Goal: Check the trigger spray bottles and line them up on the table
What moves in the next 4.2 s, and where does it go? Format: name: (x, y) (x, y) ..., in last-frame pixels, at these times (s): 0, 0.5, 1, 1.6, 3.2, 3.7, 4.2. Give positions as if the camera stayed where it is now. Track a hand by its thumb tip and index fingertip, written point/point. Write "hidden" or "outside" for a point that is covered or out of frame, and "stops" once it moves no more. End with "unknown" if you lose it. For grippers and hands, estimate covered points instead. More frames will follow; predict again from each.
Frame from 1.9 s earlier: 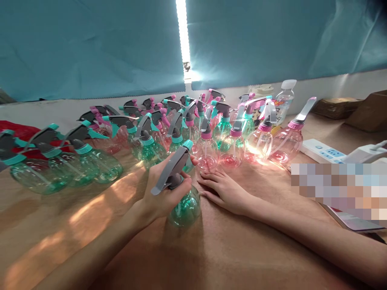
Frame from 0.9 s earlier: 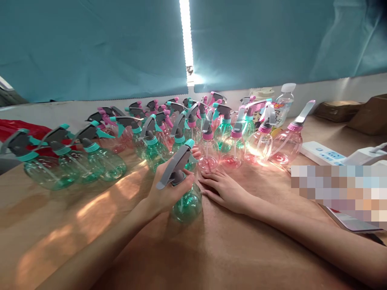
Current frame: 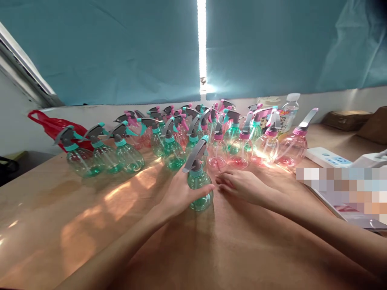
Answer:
green spray bottle with grey trigger head: (200, 182) (156, 191) (146, 158) (150, 154) (149, 149) stops
green spray bottle with grey trigger head: (173, 148) (173, 148) (171, 152) (171, 152) (183, 205) (194, 188) (195, 184)
left hand: (212, 185)/(202, 166) (165, 193)/(157, 174) (155, 162)/(147, 153) (156, 155)/(148, 150) (195, 179)/(200, 164) (203, 167)/(209, 158) (203, 169)/(207, 170)
right hand: (220, 183)/(218, 185) (188, 165)/(189, 160) (167, 156)/(175, 140) (162, 153)/(171, 145) (201, 230)/(198, 198) (214, 199)/(209, 180) (211, 197)/(206, 178)

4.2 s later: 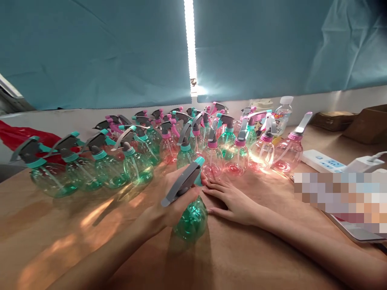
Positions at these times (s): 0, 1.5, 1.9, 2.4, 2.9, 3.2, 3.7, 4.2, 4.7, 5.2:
left hand: (197, 188)/(202, 188) (200, 183)/(208, 165) (199, 184)/(205, 166) (201, 183)/(206, 171) (195, 187)/(199, 186) (197, 187)/(203, 182) (197, 184)/(206, 174) (199, 184)/(203, 178) (199, 183)/(199, 185) (199, 184)/(202, 180)
right hand: (208, 215)/(202, 190) (209, 208)/(203, 190) stops

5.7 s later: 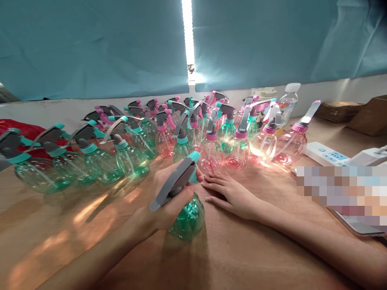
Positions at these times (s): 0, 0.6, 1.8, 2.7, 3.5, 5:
left hand: (191, 187)/(198, 182) (192, 185)/(202, 167) (195, 182)/(203, 163) (193, 185)/(201, 173) (195, 182)/(197, 183) (194, 181)/(201, 169)

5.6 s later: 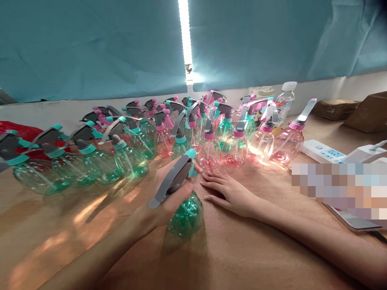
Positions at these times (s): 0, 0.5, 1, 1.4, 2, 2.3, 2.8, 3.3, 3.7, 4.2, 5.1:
green spray bottle with grey trigger head: (184, 201) (181, 196) (144, 204) (124, 208) (129, 200) (153, 168) (155, 157) (152, 156) (154, 152) stops
green spray bottle with grey trigger head: (180, 143) (180, 143) (180, 143) (180, 143) (180, 143) (180, 143) (180, 143) (180, 143) (180, 143) (176, 155) (204, 220)
left hand: (192, 184)/(197, 181) (185, 174)/(191, 170) (153, 178)/(151, 179) (132, 191)/(120, 160) (121, 207)/(121, 163) (127, 201)/(124, 181) (131, 207)/(133, 195) (132, 203)/(133, 193) (144, 201)/(146, 192) (166, 198)/(169, 191) (206, 181)/(215, 161)
right hand: (207, 199)/(200, 184) (205, 201)/(200, 184) (151, 248)/(151, 191) (113, 238)/(118, 202) (129, 215)/(124, 188) (145, 180)/(153, 159) (149, 167)/(155, 144) (147, 165)/(156, 140) (183, 154)/(189, 140) (172, 157)/(185, 151) (224, 201)/(222, 190)

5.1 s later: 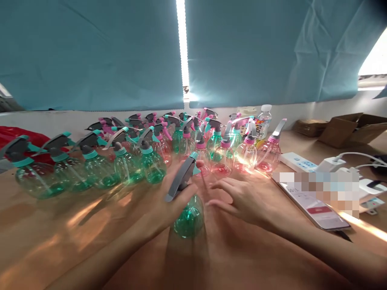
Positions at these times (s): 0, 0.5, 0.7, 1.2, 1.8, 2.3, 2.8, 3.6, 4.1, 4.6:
green spray bottle with grey trigger head: (187, 203) (184, 192) (184, 192) (183, 189) (180, 190) (181, 190) (182, 188) (181, 189) (181, 190) (181, 187)
left hand: (195, 183)/(203, 166) (189, 180)/(191, 179) (187, 181)/(192, 177) (189, 178)/(197, 165) (189, 178)/(197, 169) (193, 175)/(186, 181) (193, 174)/(198, 171) (191, 175)/(196, 171) (188, 176)/(191, 175) (189, 174)/(192, 163)
right hand: (211, 202)/(210, 194) (204, 195)/(199, 192) (203, 202)/(196, 195) (204, 206)/(196, 194) (204, 203)/(195, 195) stops

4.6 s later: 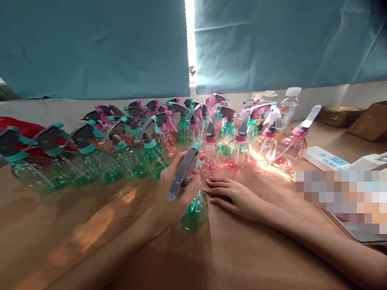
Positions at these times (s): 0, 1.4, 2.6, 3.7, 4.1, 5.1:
left hand: (199, 176)/(202, 162) (199, 177)/(201, 175) (197, 178)/(202, 177) (200, 177)/(206, 174) (200, 176)/(201, 179) (199, 176)/(206, 164)

